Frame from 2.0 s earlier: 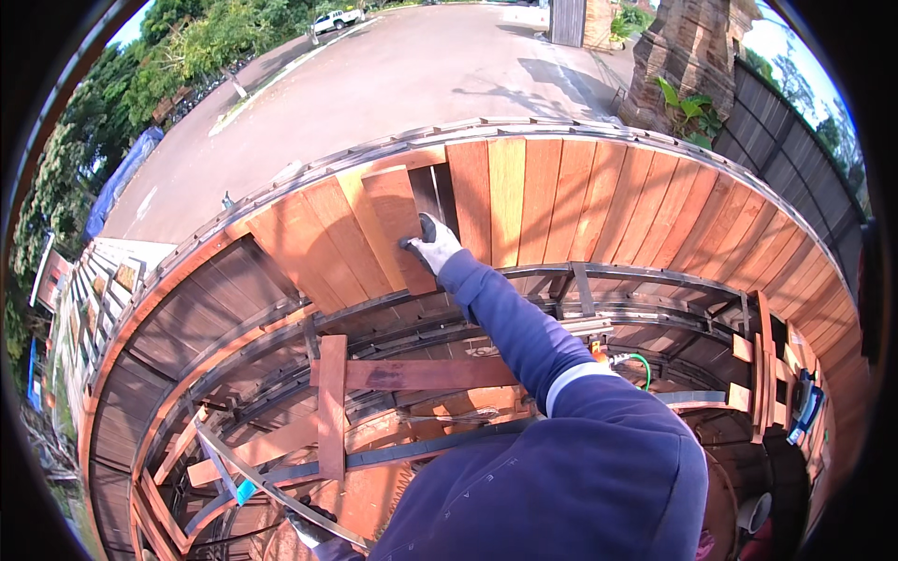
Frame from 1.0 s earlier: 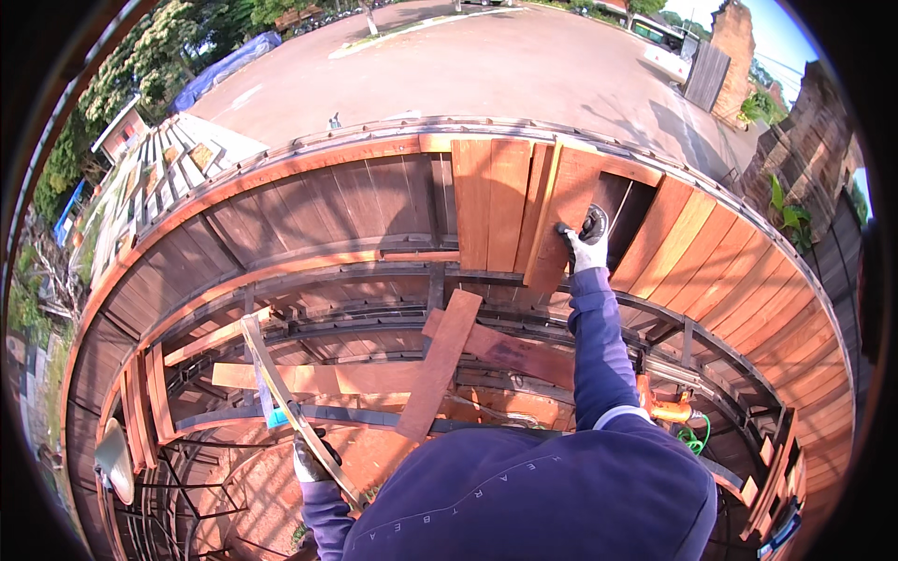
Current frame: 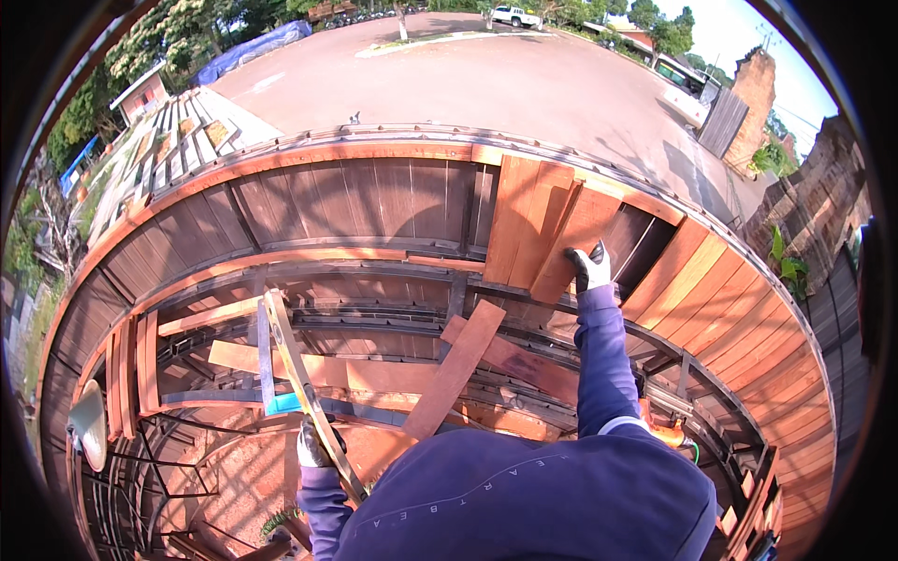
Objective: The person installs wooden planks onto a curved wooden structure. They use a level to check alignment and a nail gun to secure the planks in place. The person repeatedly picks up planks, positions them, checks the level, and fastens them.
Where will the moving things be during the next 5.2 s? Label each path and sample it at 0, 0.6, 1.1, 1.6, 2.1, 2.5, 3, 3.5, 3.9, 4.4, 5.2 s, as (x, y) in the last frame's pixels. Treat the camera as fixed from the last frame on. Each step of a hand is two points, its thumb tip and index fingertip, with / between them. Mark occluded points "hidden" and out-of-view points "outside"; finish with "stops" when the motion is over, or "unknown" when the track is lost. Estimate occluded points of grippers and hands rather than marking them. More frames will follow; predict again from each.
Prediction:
yellow spirit level: (307, 396) (300, 403) (302, 409) (306, 418) (332, 429) (374, 417) (367, 386) (399, 374) (405, 376) (434, 408) outside
reddish-brown wooden plank: (577, 244) (556, 240) (530, 225) (509, 332) (505, 391) (461, 389) (449, 381) (455, 390) (455, 389) (439, 391) (439, 391)
light orange wooden plank: (561, 231) (537, 231) hidden hidden hidden hidden hidden hidden hidden hidden hidden
left hand: (301, 419)/(323, 417) (299, 430)/(323, 425) (301, 433)/(325, 427) (306, 442)/(329, 435) (325, 458)/(345, 446) (353, 437)/(370, 445) (340, 396)/(356, 410) (366, 376)/(391, 383) (375, 376)/(397, 381) (393, 422)/(415, 404) outside
right hand: (567, 249)/(576, 228) (546, 251)/(553, 225) (522, 229)/(536, 209) (538, 294)/(528, 291) (514, 366)/(514, 365) (466, 364)/(478, 364) (451, 376)/(484, 373) (455, 401)/(490, 381) (448, 417)/(482, 399) (457, 442)/(491, 417) outside/(610, 559)

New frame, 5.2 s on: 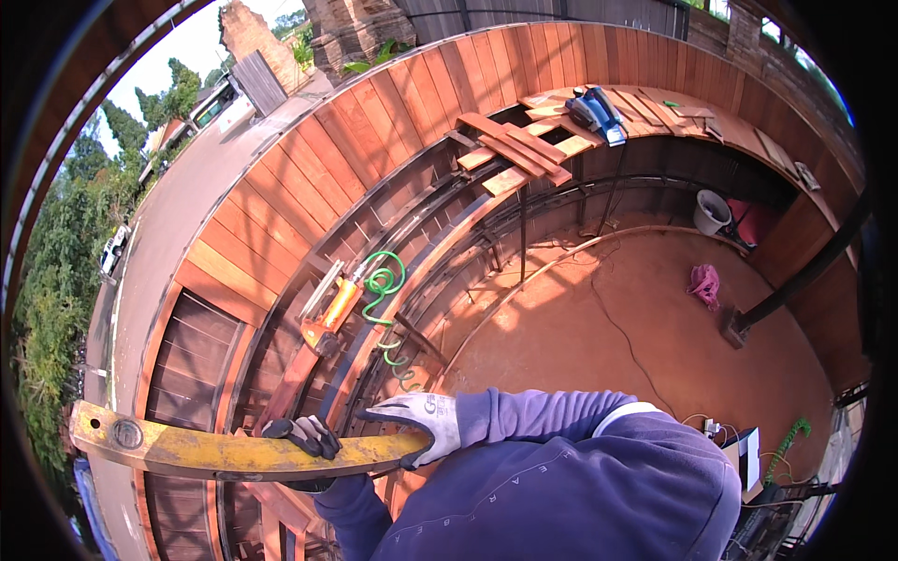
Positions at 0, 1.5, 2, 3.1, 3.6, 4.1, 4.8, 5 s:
yellow spirit level: (246, 453) (400, 222) (385, 225) stops
reddish-brown wooden plank: (281, 502) (281, 502) (281, 502) (257, 469) (189, 427) (204, 375) (187, 346) (196, 335)
left hand: (281, 471)/(281, 423) (304, 386)/(312, 383) (327, 351)/(322, 344) (281, 483)/(265, 500) (198, 450)/(208, 421) (206, 393)/(221, 363) (193, 352)/(189, 344) (199, 342)/(194, 335)
right hand: (412, 463)/(367, 410) (467, 237)/(461, 210) (442, 237)/(429, 208) (360, 316)/(325, 298) (278, 358)/(251, 339) (283, 397)/(270, 385) (315, 317)/(301, 298) (346, 312)/(335, 294)

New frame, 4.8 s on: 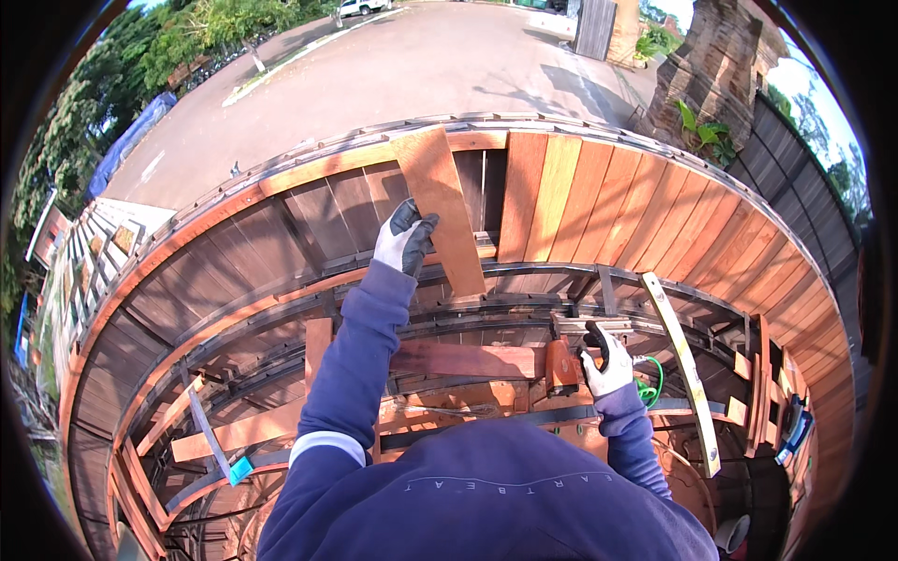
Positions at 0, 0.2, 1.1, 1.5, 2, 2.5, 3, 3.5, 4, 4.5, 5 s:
yellow spirit level: (686, 367) (686, 367) (686, 367) (686, 367) (686, 367) (686, 367) (686, 367) (686, 367) (663, 320) hidden hidden
reddish-brown wooden plank: (442, 210) (455, 205) (477, 199) (481, 203) (541, 222) (475, 191) (472, 197) (478, 197) stops
light orange wooden plank: (361, 368) (361, 368) (361, 368) (361, 368) (361, 368) (361, 368) (361, 368) (361, 368) (361, 368) (361, 368) (359, 387)
left hand: (435, 219)/(438, 204) (445, 210)/(445, 195) (468, 224)/(469, 204) (476, 252)/(478, 236) (515, 267)/(509, 230) (464, 207)/(466, 190) (461, 221)/(457, 206) (457, 253)/(452, 236) (489, 388)/(490, 373) (472, 437)/(469, 424) (378, 435)/(324, 415)
right hand: (582, 356)/(592, 327) (594, 373)/(604, 349) (579, 379)/(595, 356) (584, 376)/(599, 354) (529, 346)/(536, 294) (594, 377)/(601, 345) (587, 388)/(592, 354) (650, 368)/(668, 344) (666, 363)/(686, 339) (647, 272)/(651, 246) (498, 160)/(498, 114)

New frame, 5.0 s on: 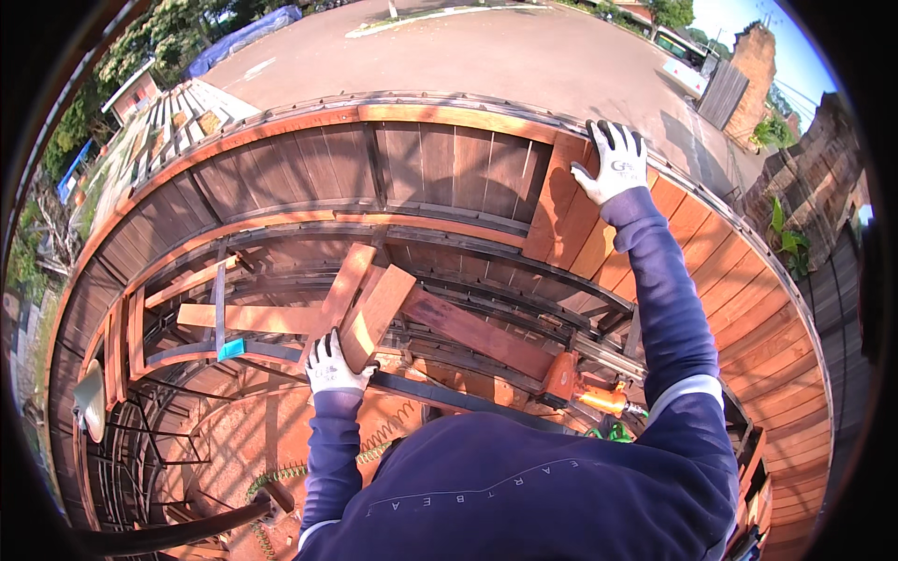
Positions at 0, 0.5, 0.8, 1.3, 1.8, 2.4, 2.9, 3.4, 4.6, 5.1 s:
yellow spirit level: hidden hidden hidden (682, 428) (682, 428) (682, 428) (682, 428) (680, 420) (520, 120) (509, 105)
reddish-brown wooden plank: (557, 199) (550, 211) (469, 250) (369, 347) hidden hidden hidden hidden hidden hidden
light orange wooden plank: (376, 317) (362, 309) (271, 282) (265, 296) (393, 221) (552, 189) (558, 192) (561, 194) (561, 194) (561, 202)
left hand: (372, 367)/(332, 328) (362, 362)/(329, 331) (295, 338)/(261, 323) (283, 357)/(254, 329) (380, 252)/(381, 233) (543, 215)/(541, 202) (545, 221)/(546, 206) (508, 218)/(510, 203) (523, 198)/(526, 186) (518, 158)/(519, 150)
right hand: (580, 165)/(593, 124) (572, 184)/(567, 157) (514, 173)/(518, 158) (387, 269)/(406, 260) (513, 312)/(531, 299) (634, 503)/(643, 503) (644, 493)/(657, 492) (652, 497)/(684, 479) (557, 247)/(564, 216) (589, 146)/(598, 127)

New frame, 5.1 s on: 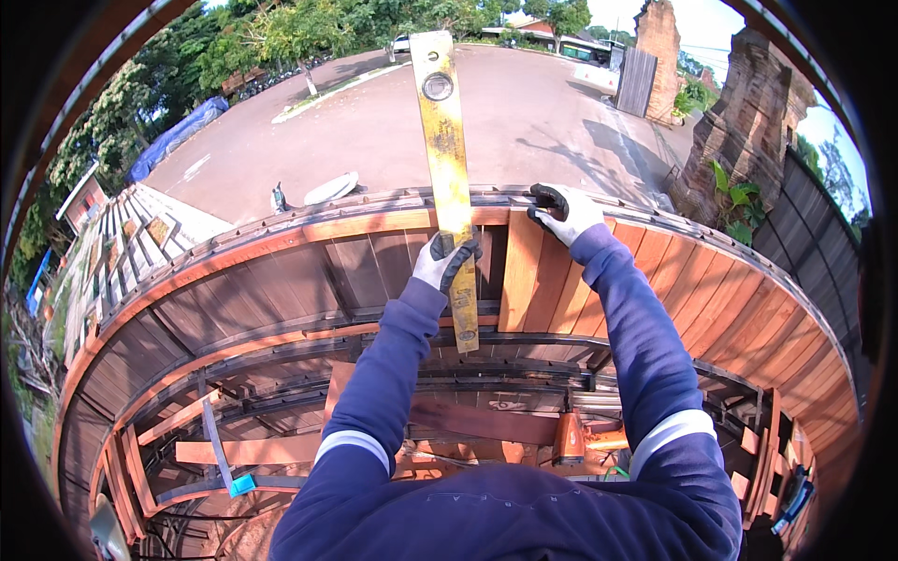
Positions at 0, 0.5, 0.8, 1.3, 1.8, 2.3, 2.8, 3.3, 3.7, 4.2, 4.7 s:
yellow spirit level: (448, 189) (465, 227) (437, 195) (422, 219) (423, 193) (485, 181) stops
light orange wooden plank: (521, 269) (520, 267) (521, 268) (502, 268) (499, 266) (514, 271) stops
left hand: (470, 245)/(468, 235) (482, 272)/(477, 256) (464, 234)/(465, 228) (465, 249)/(440, 218) (468, 246)/(448, 232) (500, 270)/(492, 249) (496, 263)/(488, 246) (503, 269)/(495, 253) stops
right hand: (537, 212)/(540, 187) (536, 220)/(539, 198) (538, 221)/(541, 200) (522, 218)/(524, 202) (516, 217)/(515, 197) (534, 222)/(533, 203) stops

